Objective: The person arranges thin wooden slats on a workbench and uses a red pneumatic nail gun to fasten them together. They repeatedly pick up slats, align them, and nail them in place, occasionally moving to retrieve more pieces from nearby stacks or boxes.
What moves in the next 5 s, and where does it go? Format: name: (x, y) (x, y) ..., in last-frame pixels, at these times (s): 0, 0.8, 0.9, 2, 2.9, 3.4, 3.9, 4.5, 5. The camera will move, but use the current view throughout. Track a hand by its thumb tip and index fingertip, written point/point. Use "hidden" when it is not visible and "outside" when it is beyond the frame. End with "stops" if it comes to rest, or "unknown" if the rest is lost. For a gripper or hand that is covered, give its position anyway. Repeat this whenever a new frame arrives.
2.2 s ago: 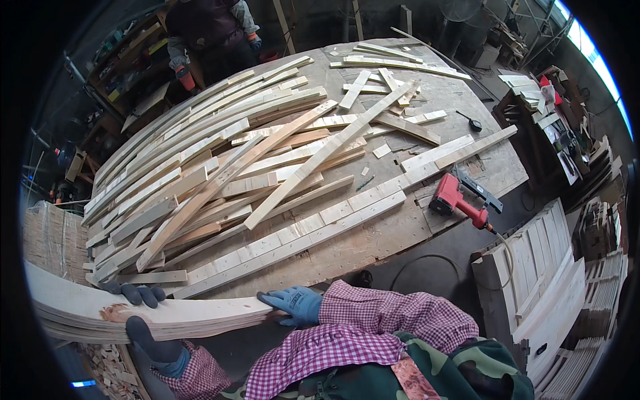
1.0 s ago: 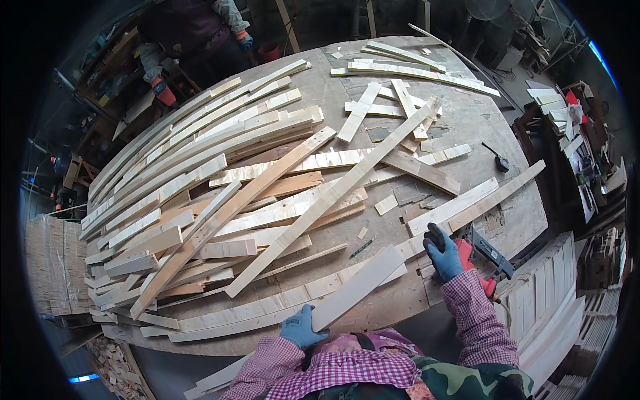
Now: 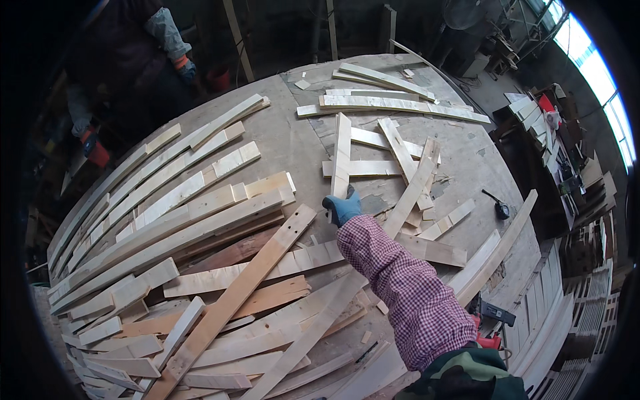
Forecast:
bundle of long thin wooden slats: (365, 378) outside outside outside outside outside outside stops
short wooden slat: (342, 156) (243, 174) (243, 173) (377, 148) stops
red pneumatic nail gun: (487, 328) (487, 328) (487, 328) (487, 328) (487, 328) (487, 328) (487, 328) (477, 333) (466, 336)
tan air hose: (508, 351) (508, 351) (508, 351) (508, 351) (508, 351) (508, 351) (508, 351) (500, 348) (480, 373)
left hand: outside/(319, 395) outside/(329, 393) outside/(329, 392) outside/(336, 398) (337, 397)/(321, 374) outside/(334, 380) outside/(460, 390) (483, 331)/(480, 337) (461, 357)/(459, 358)
right hand: (324, 200)/(338, 187) (263, 206)/(263, 195) (261, 206)/(262, 198) (401, 385)/(382, 361) (387, 369)/(372, 344) (422, 390)/(441, 365) outside outside/(481, 398) (483, 382)/(482, 370)

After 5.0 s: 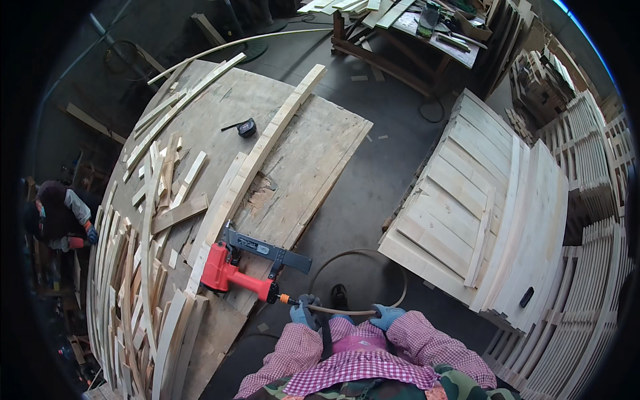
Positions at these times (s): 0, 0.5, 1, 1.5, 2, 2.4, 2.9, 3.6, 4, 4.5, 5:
red pneumatic nail gun: (240, 272) (228, 295) (234, 294) (235, 299) (242, 283) (237, 278) (242, 275) (227, 252) (227, 252) (227, 252) hidden
tan air hose: (345, 312) (352, 349) (358, 266) (308, 276) (327, 334) (301, 270) (324, 333) hidden hidden hidden hidden
left hand: (305, 294)/(307, 295) (272, 338)/(271, 338) (299, 320)/(299, 320) (271, 322)/(276, 320) (257, 325)/(252, 322) (268, 313)/(263, 315) (265, 312)/(254, 317) (317, 150)/(299, 168) (330, 159)/(301, 171) (348, 173)/(331, 186) (284, 34)/(278, 39)
right hand: (371, 321)/(378, 304) (412, 308)/(409, 296) (467, 239)/(469, 221) outside (300, 251)/(291, 227) (343, 235)/(337, 226) (397, 188)/(394, 186) (456, 166)/(453, 168) (469, 128)/(469, 135) (387, 57)/(385, 61) (340, 26)/(337, 30)

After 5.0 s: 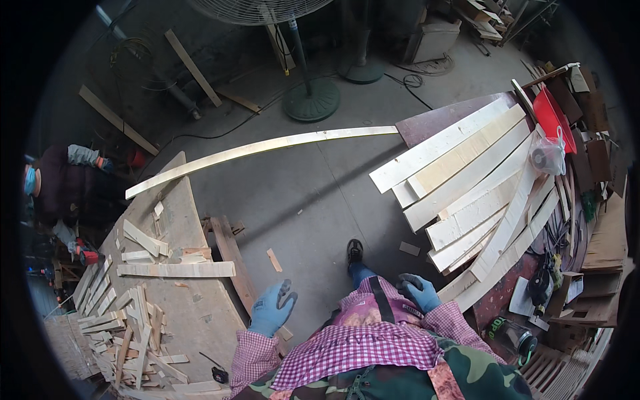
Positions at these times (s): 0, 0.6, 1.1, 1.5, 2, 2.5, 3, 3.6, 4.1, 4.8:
left hand: (294, 298)/(286, 286) (260, 140)/(261, 132) (299, 80)/(301, 78) (392, 59)/(401, 54) (387, 29)/(391, 26) (441, 43)/(446, 41) (484, 44)/(491, 42) (501, 46)/(503, 44) (553, 55)/(558, 53) (578, 75)/(576, 75)
right hand: (404, 284)/(401, 275) (372, 211)/(374, 208) (370, 166)/(374, 166) (391, 169)/(396, 170) (422, 83)/(430, 86) (501, 103)/(506, 108) (540, 97)/(547, 101) (559, 76)/(570, 79) (559, 72)/(566, 74) (557, 75)/(563, 81)

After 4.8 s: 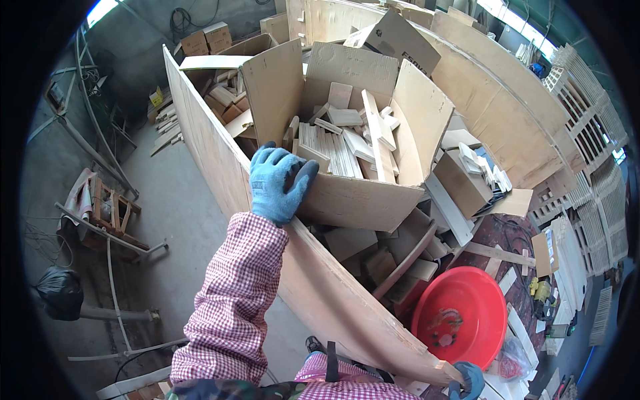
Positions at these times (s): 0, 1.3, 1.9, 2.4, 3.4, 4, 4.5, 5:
stack of short thin wood pieces: (335, 155) (358, 125) (525, 216) (343, 122) (346, 145) (596, 231) outside outside
open cardboard box of wood scraps: (345, 155) (336, 155) (362, 163) (329, 158) (308, 144) (378, 173) (521, 320) (521, 320)
left hand: (313, 166)/(302, 165) (308, 165)/(299, 166) (309, 155)/(296, 158) (311, 167)/(301, 168) (315, 164)/(306, 163) (290, 144)/(284, 129) (373, 237)/(379, 224) (376, 228)/(374, 220)
right hand: (451, 381)/(461, 367) (377, 118)/(378, 107) (576, 276)/(570, 254) (363, 143)/(367, 130) (346, 151)/(357, 133) (604, 301)/(618, 241) outside outside

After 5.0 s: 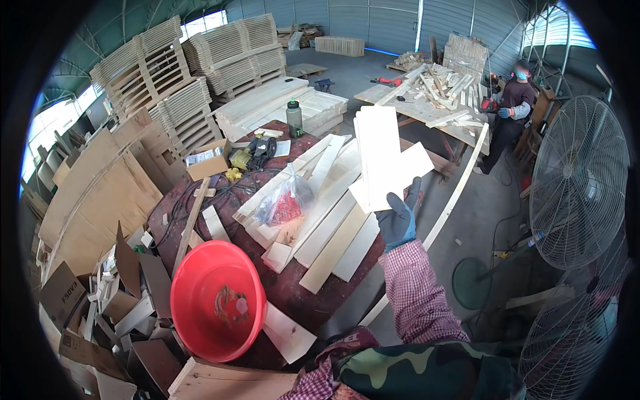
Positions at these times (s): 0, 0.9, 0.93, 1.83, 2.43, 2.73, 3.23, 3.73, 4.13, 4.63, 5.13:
stack of short thin wood pieces: (382, 160) (385, 186) (385, 188) (162, 239) hidden (94, 383) (89, 372) stops
open cardboard box of wood scraps: (90, 365) (90, 365) (90, 365) (90, 365) hidden outside outside (96, 356) (104, 362) (112, 378) (104, 376)
left hand: (140, 394)/(139, 391) (132, 393)/(128, 390) (133, 393)/(129, 390) (142, 399)/(132, 394) outside outside outside outside outside outside unknown
right hand: (389, 197)/(413, 177) (391, 223)/(413, 202) (391, 225)/(412, 203) (203, 261)/(194, 250) unknown

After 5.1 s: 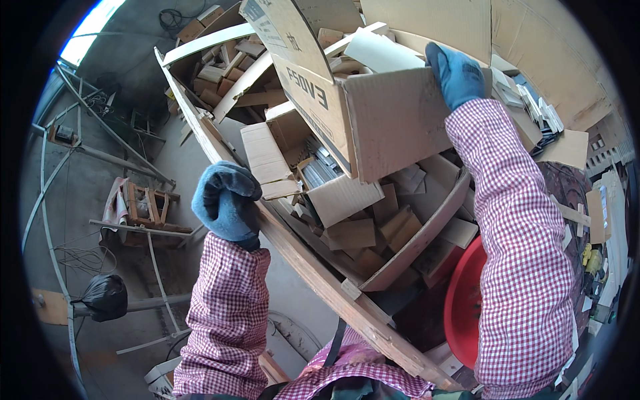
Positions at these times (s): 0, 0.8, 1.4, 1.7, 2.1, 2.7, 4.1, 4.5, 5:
open cardboard box of wood scraps: (375, 95) (565, 342) (565, 342) (565, 342) (565, 342) hidden hidden hidden hidden
left hand: (230, 178)/(241, 186) (235, 160)/(243, 154) outside outside (453, 399)/outside outside outside/(519, 394) outside/(520, 399) outside/(545, 397)
right hand: (428, 47)/(436, 55) (474, 196)/(482, 154) (451, 398)/(456, 389) outside/(455, 396) outside outside outside outside outside

